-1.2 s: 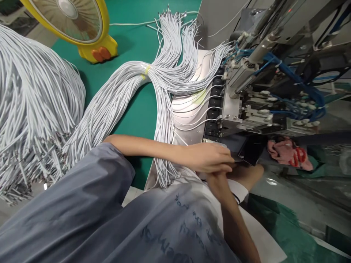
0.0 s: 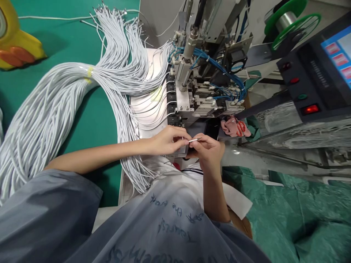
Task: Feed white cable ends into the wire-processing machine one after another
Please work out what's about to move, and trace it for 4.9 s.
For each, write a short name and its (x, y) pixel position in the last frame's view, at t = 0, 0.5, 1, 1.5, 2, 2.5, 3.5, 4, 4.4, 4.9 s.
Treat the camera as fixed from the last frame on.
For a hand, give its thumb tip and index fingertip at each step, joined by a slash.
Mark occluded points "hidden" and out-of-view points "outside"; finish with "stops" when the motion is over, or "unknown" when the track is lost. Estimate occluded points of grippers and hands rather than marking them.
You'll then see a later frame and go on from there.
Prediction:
white cable: (192, 141) (190, 142) (189, 138) (183, 127) (184, 127) (177, 125) (165, 119) stops
white cable: hidden hidden hidden hidden hidden hidden (154, 137) (192, 141) (191, 140) (189, 140)
left hand: (191, 142)/(193, 146) (187, 143)/(186, 147) (185, 139)/(183, 142) (177, 127)/(175, 129) (174, 127)/(182, 124) (166, 124)/(167, 126) (191, 154)/(190, 152) (187, 140)/(191, 145) (188, 139)/(191, 145) (187, 140)/(187, 145)
right hand: (195, 141)/(193, 142) (192, 141)/(191, 147) (193, 135)/(191, 144) (188, 123)/(187, 129) (187, 122)/(186, 129) (194, 124)/(191, 132) unknown

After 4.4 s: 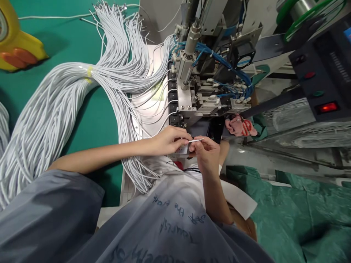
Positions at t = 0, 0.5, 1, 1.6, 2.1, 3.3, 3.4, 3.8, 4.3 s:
white cable: (193, 141) (191, 141) (189, 137) (186, 124) (185, 122) (166, 105) stops
white cable: hidden hidden hidden hidden hidden (147, 136) (153, 134) (194, 152) (191, 147)
left hand: (190, 141)/(193, 147) (189, 142)/(188, 146) (186, 138)/(184, 141) (176, 127)/(182, 125) (175, 126)/(181, 125) (191, 152)/(185, 151) (193, 159)/(192, 155) (194, 154)/(191, 159) (194, 149)/(189, 151)
right hand: (195, 141)/(193, 140) (194, 140)/(190, 144) (193, 135)/(190, 141) (188, 123)/(189, 129) (187, 120)/(188, 128) (154, 156)/(153, 159) (167, 154)/(165, 159) (197, 153)/(198, 151) (193, 146)/(192, 144)

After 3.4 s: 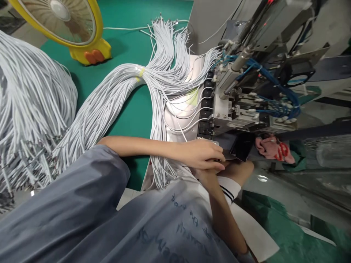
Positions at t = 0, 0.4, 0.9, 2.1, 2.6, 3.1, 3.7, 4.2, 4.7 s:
white cable: (184, 137) (226, 163) (223, 157) (222, 153) (215, 135) (215, 134) (215, 135) (211, 133) (205, 119)
left hand: (224, 169)/(221, 166) (227, 164)/(221, 169) (227, 159)/(220, 161) (223, 156)/(215, 157) (208, 136)/(206, 136) (204, 134)/(210, 134) (204, 134)/(210, 133) (198, 131)/(196, 135) (195, 120)/(196, 123)
right hand: (193, 158)/(190, 162) (229, 164)/(228, 163) (226, 157)/(223, 155) (228, 151)/(222, 159) (225, 134)/(219, 140) (218, 133)/(217, 139) (218, 134)/(216, 140) (220, 130)/(218, 139) (168, 159)/(165, 161)

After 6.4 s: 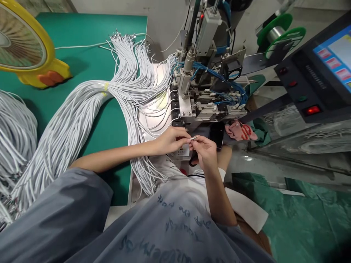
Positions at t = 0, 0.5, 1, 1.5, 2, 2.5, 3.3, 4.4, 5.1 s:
white cable: (192, 139) (190, 139) (189, 137) (188, 138) (187, 130) (188, 129) (182, 129) (168, 119) (168, 119)
white cable: hidden hidden hidden hidden hidden hidden hidden (159, 146) (198, 150)
left hand: (192, 140)/(193, 144) (187, 139)/(186, 143) (187, 138)/(184, 142) (187, 139)/(183, 142) (180, 131)/(179, 133) (179, 131)/(185, 128) (171, 128)/(172, 131) (195, 161)/(197, 157) (192, 147)/(197, 151)
right hand: (193, 141)/(192, 141) (191, 138)/(190, 145) (190, 137)/(187, 140) (191, 136)/(189, 143) (191, 128)/(190, 131) (189, 127)/(189, 132) (198, 130)/(195, 137) unknown

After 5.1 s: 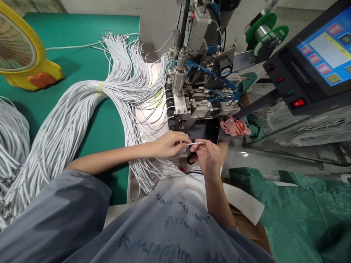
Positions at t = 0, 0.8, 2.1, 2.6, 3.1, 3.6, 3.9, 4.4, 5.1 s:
white cable: (193, 144) (188, 142) (183, 124) (179, 125) (172, 116) (164, 121) stops
white cable: hidden hidden hidden hidden hidden (194, 146) (192, 139) (191, 138) (189, 140)
left hand: (188, 143)/(193, 146) (188, 143)/(188, 147) (175, 129)/(182, 126) (170, 129)/(170, 131) (169, 123)/(169, 125) (190, 147)/(192, 140) (188, 139)/(189, 143) (187, 139)/(190, 142) (187, 140)/(188, 144)
right hand: (207, 140)/(197, 141) (191, 141)/(188, 146) (185, 124)/(186, 130) (185, 122)/(187, 131) (157, 161)/(156, 163) (187, 147)/(188, 147) (203, 137)/(192, 138) (197, 136)/(191, 136) (191, 138)/(188, 141)

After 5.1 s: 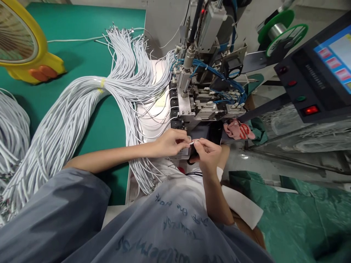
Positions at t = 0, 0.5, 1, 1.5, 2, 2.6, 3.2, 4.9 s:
white cable: (192, 143) (191, 143) (190, 140) (188, 126) (187, 127) (187, 127) (186, 126) (163, 124)
left hand: (190, 144)/(191, 147) (186, 143)/(187, 147) (181, 139)/(186, 142) (180, 130)/(182, 129) (177, 130)/(185, 127) (178, 130)/(184, 127) (178, 130)/(183, 128) (194, 162)/(195, 155)
right hand: (195, 141)/(191, 144) (193, 142)/(191, 146) (193, 141)/(193, 148) (193, 129)/(190, 131) (189, 127)/(188, 131) stops

